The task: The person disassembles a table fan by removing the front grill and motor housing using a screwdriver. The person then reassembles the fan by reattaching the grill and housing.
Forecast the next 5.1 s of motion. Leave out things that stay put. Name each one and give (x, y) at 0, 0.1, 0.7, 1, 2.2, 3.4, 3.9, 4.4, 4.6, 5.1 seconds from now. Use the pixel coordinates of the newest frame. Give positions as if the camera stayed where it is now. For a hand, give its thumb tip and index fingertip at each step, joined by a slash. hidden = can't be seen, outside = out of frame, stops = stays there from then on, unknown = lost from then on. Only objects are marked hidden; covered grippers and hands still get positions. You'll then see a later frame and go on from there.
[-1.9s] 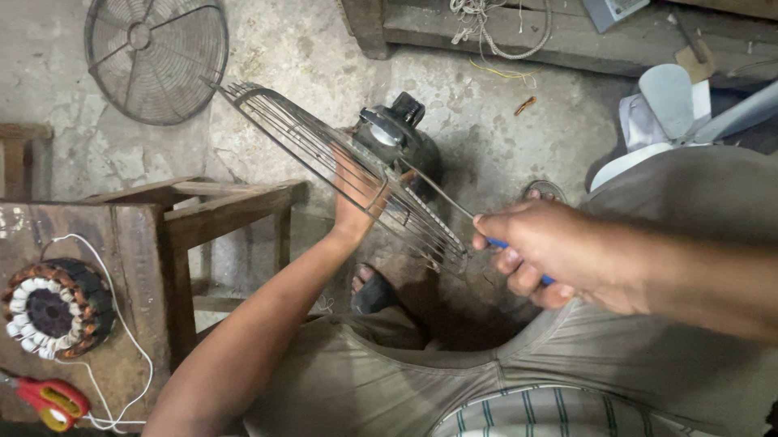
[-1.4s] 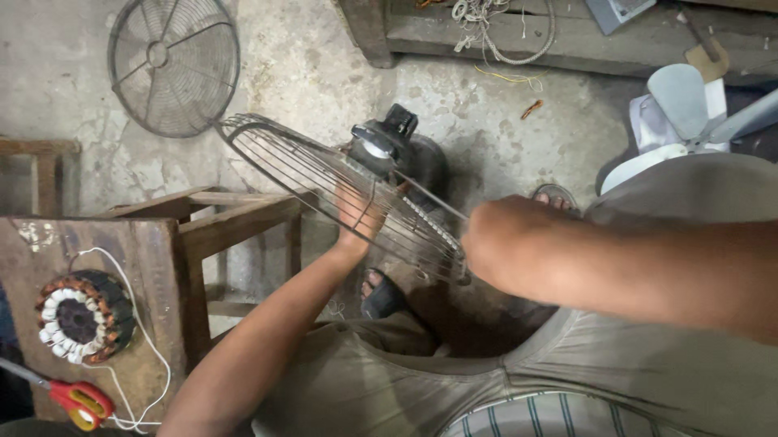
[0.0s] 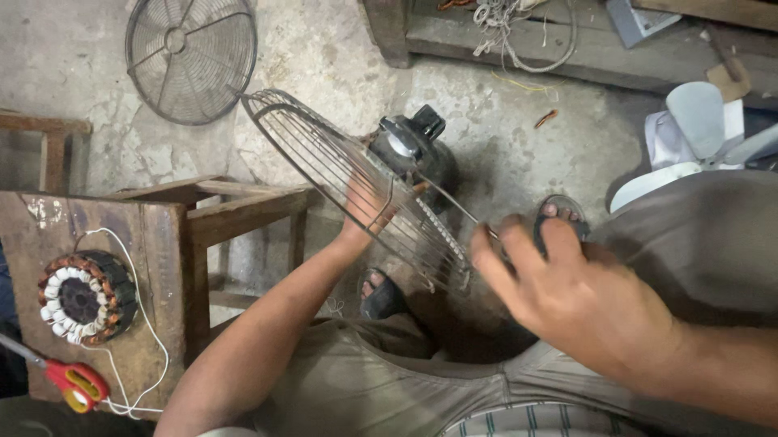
table fan with wire grille: (387, 176) (387, 175) (385, 176) (386, 173) (380, 177) (384, 179) (375, 167) (380, 164) (381, 163) (381, 153)
blue-handled screwdriver: (480, 225) (482, 222) (484, 221) (472, 208) (467, 229) (390, 246) (397, 209) (421, 227) (613, 402) hidden
left hand: (396, 204)/(375, 175) (396, 204)/(372, 173) (403, 193)/(376, 172) (400, 193)/(374, 166) (408, 192)/(348, 137) (407, 194)/(363, 144) (405, 187)/(351, 131) (410, 191)/(350, 133) (410, 188)/(351, 131) (410, 181)/(362, 135)
right hand: (519, 267)/(495, 227) (503, 261)/(506, 219) (514, 275)/(488, 237) (480, 262)/(494, 214) (493, 247)/(503, 225) (364, 259)/(372, 247) (379, 225)/(384, 217) (406, 259)/(366, 245) (544, 354)/(448, 309) (629, 245)/(549, 212)

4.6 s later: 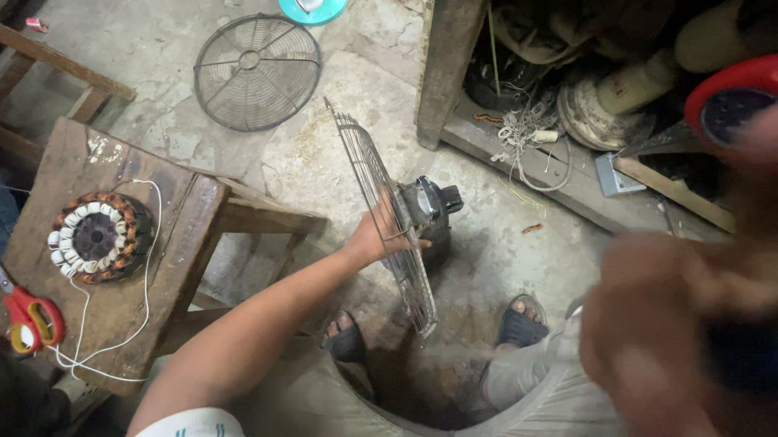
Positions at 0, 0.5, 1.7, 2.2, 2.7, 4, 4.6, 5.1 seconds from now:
blue-handled screwdriver: (742, 364) hidden hidden hidden (547, 212) (469, 223) (471, 226) (460, 227)
right hand: (680, 345)/(620, 305) (698, 311)/(646, 278) (717, 279)/(659, 252) (719, 265)/(647, 239) (500, 199)/(480, 210) (440, 236)/(440, 227) (446, 239)/(434, 222) (452, 235)/(434, 225)

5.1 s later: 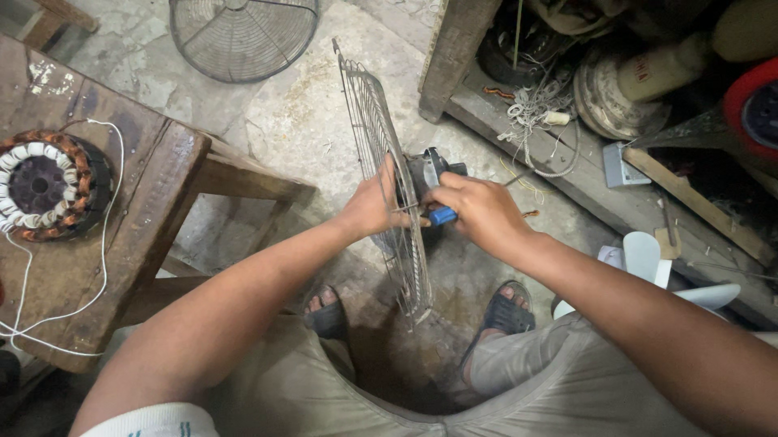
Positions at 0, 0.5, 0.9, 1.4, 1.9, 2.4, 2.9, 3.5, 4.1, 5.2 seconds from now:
blue-handled screwdriver: (462, 206) (462, 205) (462, 202) (464, 207) (465, 204) (466, 204) (464, 207) (462, 209) (467, 204) (572, 192)
left hand: (417, 227)/(382, 151) (425, 227)/(399, 158) (422, 226)/(399, 158) (421, 227)/(385, 147) (410, 222)/(382, 147) (411, 221)/(385, 147) (410, 219)/(391, 153) (410, 220)/(393, 154) (420, 222)/(390, 150) (429, 229)/(400, 154)
right hand: (453, 215)/(434, 202) (444, 216)/(431, 197) (448, 215)/(427, 201) (444, 213)/(430, 203) (439, 209)/(432, 199) (443, 212)/(436, 199) (444, 214)/(432, 194) (446, 213)/(428, 197) (447, 210)/(428, 201) (560, 154)/(569, 150)

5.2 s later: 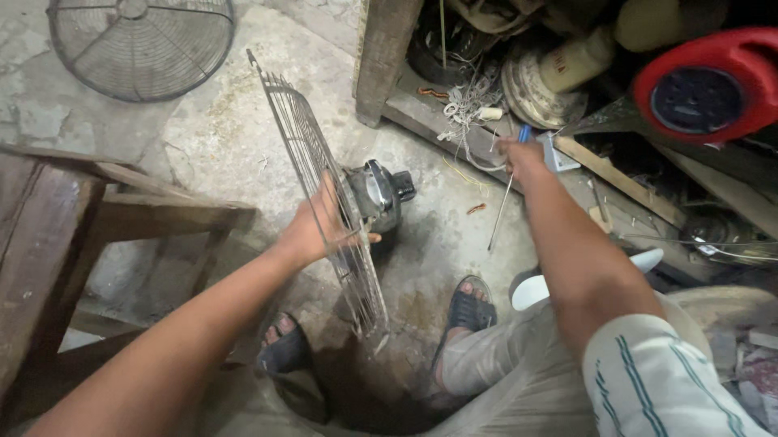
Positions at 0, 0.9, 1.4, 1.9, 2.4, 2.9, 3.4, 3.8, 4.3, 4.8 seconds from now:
table fan with wire grille: (353, 206) (358, 199) (354, 192) (340, 197) (335, 203) (339, 208) (328, 208) (340, 206) (335, 212) (327, 217)
blue-handled screwdriver: (512, 178) (503, 166) (448, 194) (434, 210) (416, 202) (425, 202) (418, 200) (412, 190) stops
left hand: (377, 244)/(335, 166) (375, 239)/(332, 168) (355, 230)/(331, 162) (324, 230)/(304, 197) (303, 201)/(328, 215) (315, 211)/(295, 225) (254, 163)/(253, 194) (308, 194)/(320, 234) (279, 179)/(294, 220) (264, 172)/(266, 213)
right hand: (496, 142)/(504, 138) (485, 125)/(492, 129) (412, 172)/(407, 184) (393, 190)/(389, 181) (383, 203)/(386, 188) (385, 188)/(398, 198) (383, 193)/(407, 195) (384, 187)/(408, 193) (380, 183)/(408, 187) (378, 184)/(405, 186)

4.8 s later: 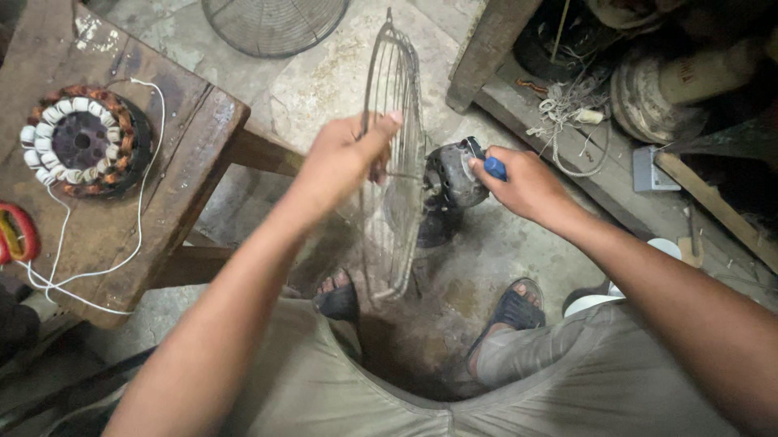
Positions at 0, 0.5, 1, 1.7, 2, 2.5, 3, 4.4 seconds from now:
table fan with wire grille: (423, 178) (431, 187) (450, 208) (445, 217) (449, 216) (471, 220) (478, 221) (537, 212)
blue-handled screwdriver: (501, 174) (503, 168) (512, 167) (497, 177) (481, 191) (500, 187) (516, 190) (603, 188)
left hand: (396, 117)/(383, 156) (486, 239)/(467, 258) (524, 382)/(516, 337) (396, 212)/(406, 214) (407, 165)/(397, 163) (443, 208)/(442, 205) (448, 215)/(443, 214) (456, 185)/(449, 198)
right hand: (470, 164)/(493, 172) (475, 162)/(498, 167) (488, 168)/(497, 154) (486, 187)/(450, 149) (469, 195)/(450, 167) (480, 185)/(488, 172) (490, 193)/(495, 180) (579, 193)/(601, 204)

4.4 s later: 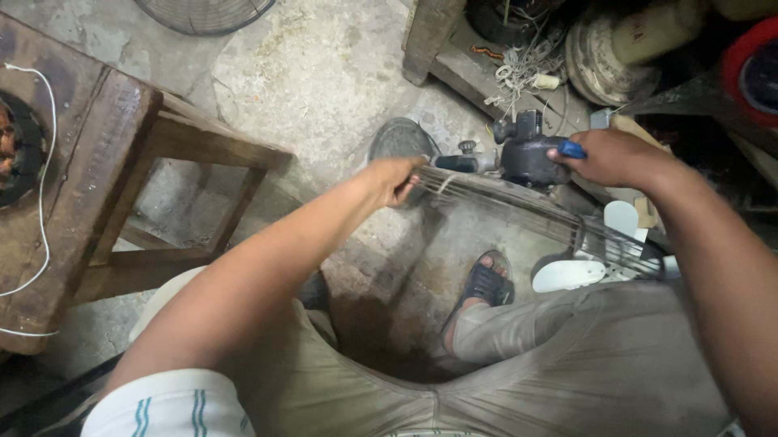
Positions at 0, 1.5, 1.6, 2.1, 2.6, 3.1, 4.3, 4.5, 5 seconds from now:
table fan with wire grille: (511, 182) (370, 214) (375, 175) (436, 145) (440, 132) (453, 103) (379, 105) (366, 100) (351, 100)
blue-handled screwdriver: (575, 151) (472, 185) (471, 192) (508, 153) (510, 149) (525, 131) (487, 159) (484, 167) (452, 205)
left hand: (426, 162)/(420, 175) (378, 189)/(365, 173) (397, 187)/(386, 165) (412, 173)/(391, 168) (405, 200)/(383, 196) (415, 193)/(391, 162) (313, 72)/(304, 48) (297, 72)/(286, 48) (272, 71)/(264, 44)
right hand: (551, 159)/(574, 168) (437, 180)/(444, 180) (433, 176)/(437, 168) (526, 90)/(490, 110) (529, 75)/(501, 94) (554, 49)/(536, 68) (445, 149)/(447, 143) (471, 158)/(480, 161) (458, 197)/(444, 205)

